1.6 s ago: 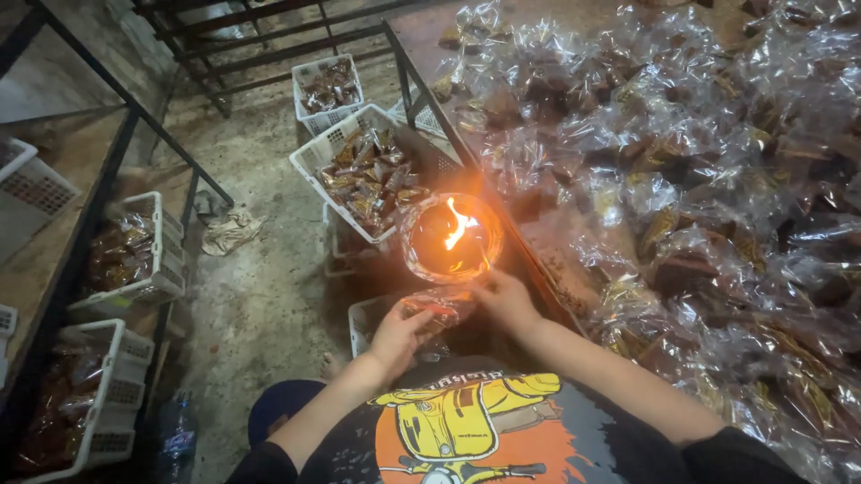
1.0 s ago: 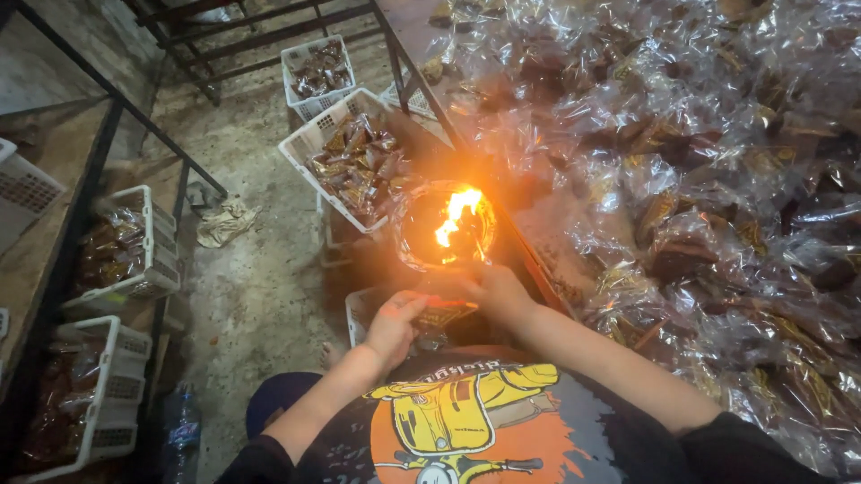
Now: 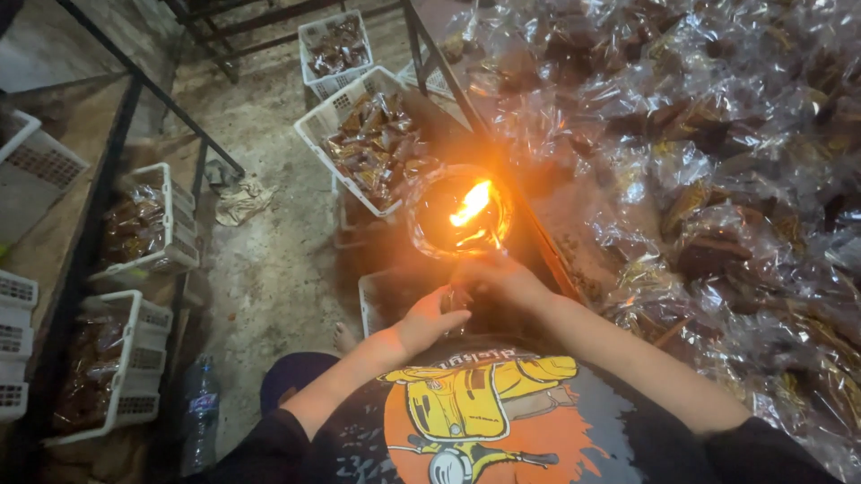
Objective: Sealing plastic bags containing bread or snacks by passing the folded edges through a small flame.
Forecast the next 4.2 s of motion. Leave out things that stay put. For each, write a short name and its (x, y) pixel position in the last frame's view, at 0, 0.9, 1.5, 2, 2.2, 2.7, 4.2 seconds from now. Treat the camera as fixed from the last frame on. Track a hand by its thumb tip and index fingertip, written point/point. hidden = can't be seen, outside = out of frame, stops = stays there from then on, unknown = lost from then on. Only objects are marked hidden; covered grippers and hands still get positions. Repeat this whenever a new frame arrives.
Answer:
clear plastic snack bag: (455, 298) (466, 280) hidden hidden hidden hidden hidden
clear plastic snack bag: (627, 226) (627, 226) (591, 212) (498, 258) (447, 296) (443, 298) (474, 278)
left hand: (477, 319)/(467, 299) (465, 296)/(460, 279) (436, 288)/(412, 282) (440, 287)/(439, 263) (440, 290)/(437, 279) (431, 281)/(424, 273) (455, 260)/(465, 270)
right hand: (445, 272)/(447, 271) (475, 253)/(474, 260) (523, 232)/(532, 233) (506, 236)/(511, 237) (472, 261)/(480, 260) (460, 277)/(469, 277) (510, 231)/(503, 237)

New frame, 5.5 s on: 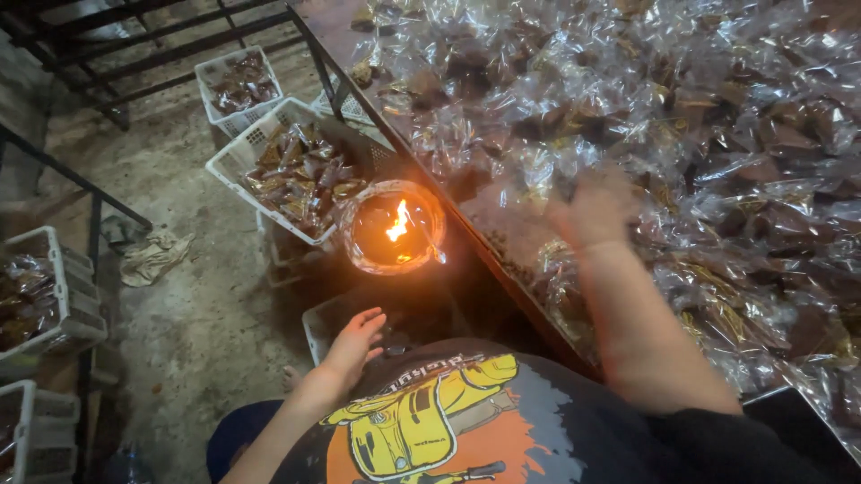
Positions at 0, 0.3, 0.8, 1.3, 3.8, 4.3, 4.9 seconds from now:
clear plastic snack bag: hidden (601, 207) (390, 315) (382, 311) (396, 303) (375, 314) hidden
left hand: (383, 315)/(377, 312) (389, 313)/(384, 309) (381, 301)/(394, 302) (362, 300)/(366, 290) (393, 300)/(381, 286) (367, 306)/(358, 298) (206, 319)/(232, 302)
right hand: (528, 194)/(569, 182) (591, 225)/(611, 203) (382, 318)/(392, 319) (386, 278)/(395, 280) (424, 264)/(410, 272) (398, 307)/(410, 310) (402, 296)/(404, 299)

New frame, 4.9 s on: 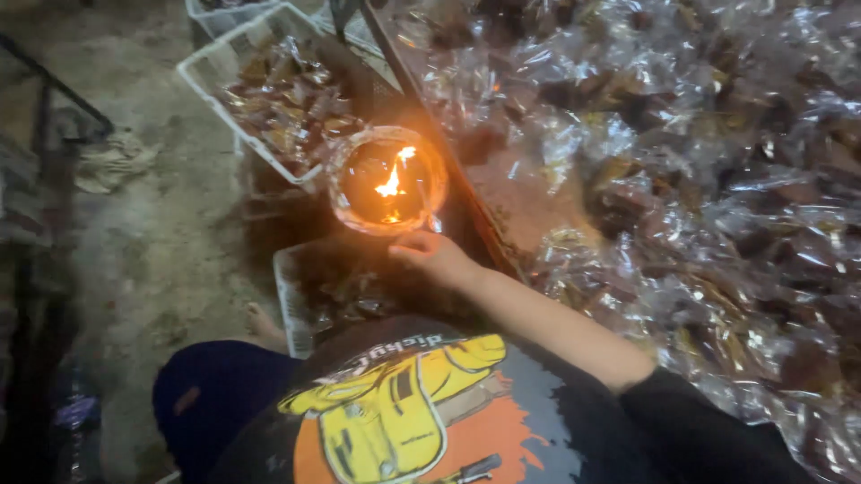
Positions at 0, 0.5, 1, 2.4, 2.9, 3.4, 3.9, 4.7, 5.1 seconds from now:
clear plastic snack bag: hidden hidden hidden hidden (387, 272) (372, 256) (378, 262) (373, 282) (393, 262)

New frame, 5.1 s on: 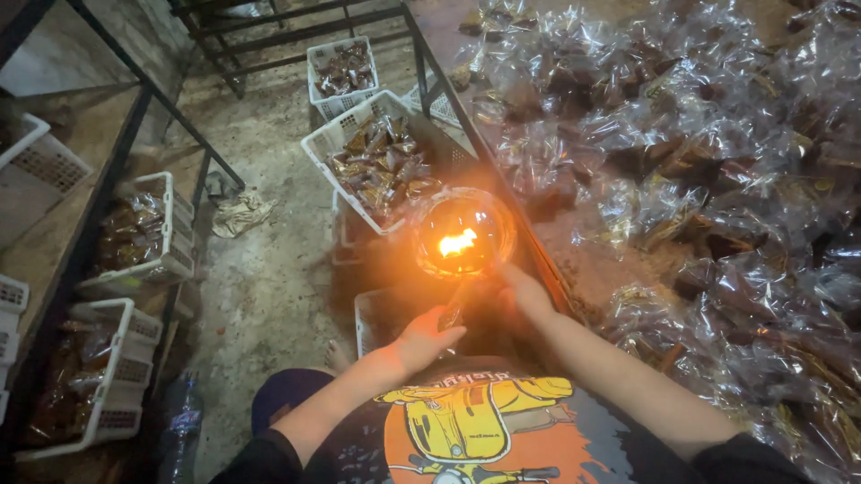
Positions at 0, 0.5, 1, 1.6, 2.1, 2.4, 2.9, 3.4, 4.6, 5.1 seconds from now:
clear plastic snack bag: (457, 307) (465, 307) (466, 312) (440, 332) hidden hidden hidden hidden hidden hidden
bunch of bagged snacks: hidden hidden hidden hidden hidden hidden hidden hidden outside (731, 272)
left hand: (478, 335)/(455, 315) (469, 304)/(472, 307) (462, 307)/(466, 312) (434, 318)/(431, 303) (325, 378)/(308, 367) (335, 376)/(312, 354) (331, 366)/(313, 353) (318, 366)/(314, 359) unknown
right hand: (497, 267)/(490, 269) (520, 248)/(512, 253) (479, 275)/(476, 282) (458, 312)/(466, 327) (496, 303)/(491, 305) (583, 347)/(592, 301) (580, 338)/(595, 312) (580, 346)/(595, 322) outside (734, 257)/(763, 271)

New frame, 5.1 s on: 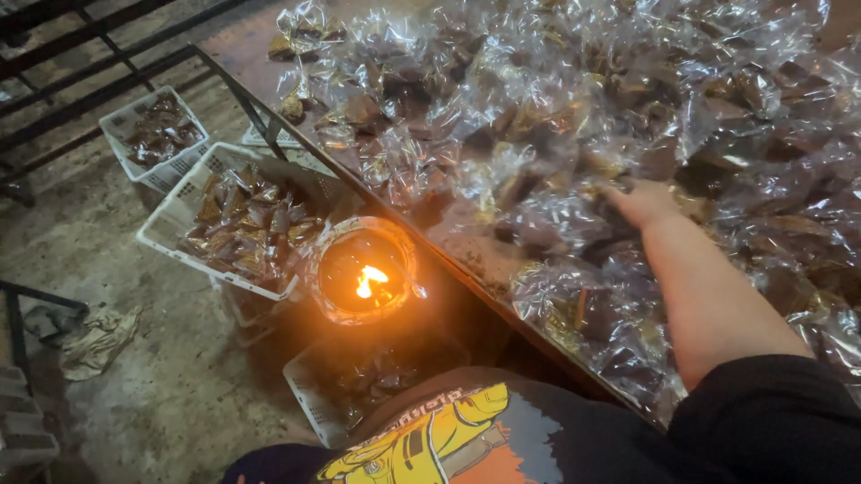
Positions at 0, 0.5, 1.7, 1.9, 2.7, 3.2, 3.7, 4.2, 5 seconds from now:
bunch of bagged snacks: (599, 195) (530, 210) hidden hidden hidden hidden hidden hidden hidden
clear plastic snack bag: hidden hidden (454, 208) (375, 305) (388, 345) (378, 344) (386, 330) (403, 332) hidden
right hand: (597, 183)/(619, 184) (542, 196)/(546, 175) (447, 215)/(448, 215) (397, 286)/(391, 276) (394, 304)/(397, 285) (385, 315)/(400, 322) (412, 258)/(413, 256) (388, 307)/(388, 306) (468, 233)/(466, 210)

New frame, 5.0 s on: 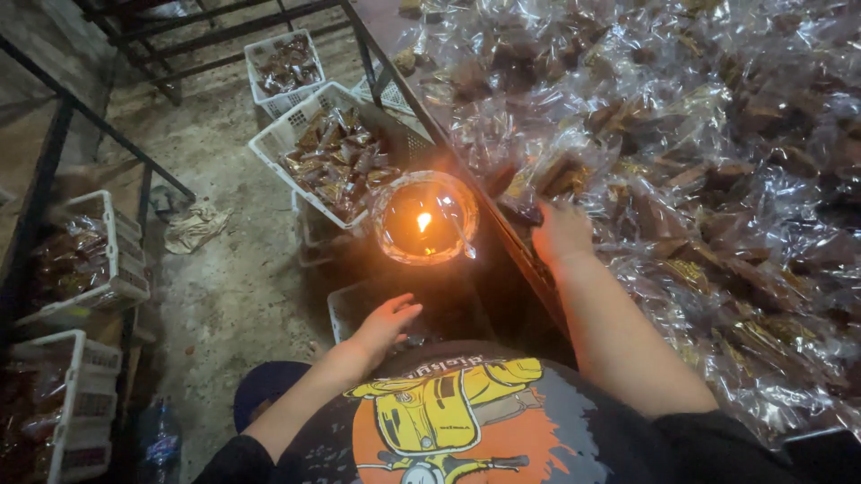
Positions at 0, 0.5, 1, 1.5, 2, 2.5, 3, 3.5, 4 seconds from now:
clear plastic snack bag: (527, 208) (490, 239) (416, 291) (418, 301) (426, 315) (438, 291) (431, 282) (421, 314) hidden
left hand: (423, 304)/(408, 296) (420, 306)/(404, 273) (419, 290)/(400, 273) (409, 289)/(410, 279) (416, 298)/(414, 303) (456, 309)/(439, 287) (438, 262)/(445, 277) (426, 305)/(412, 280) (417, 304)/(410, 290)
right hand: (532, 226)/(537, 204) (510, 213)/(504, 218) (430, 272)/(422, 277) (429, 280)/(433, 282) (432, 282)/(438, 255) (454, 275)/(454, 274) (456, 244)/(456, 245) (424, 307)/(431, 308) (568, 237)/(566, 209)

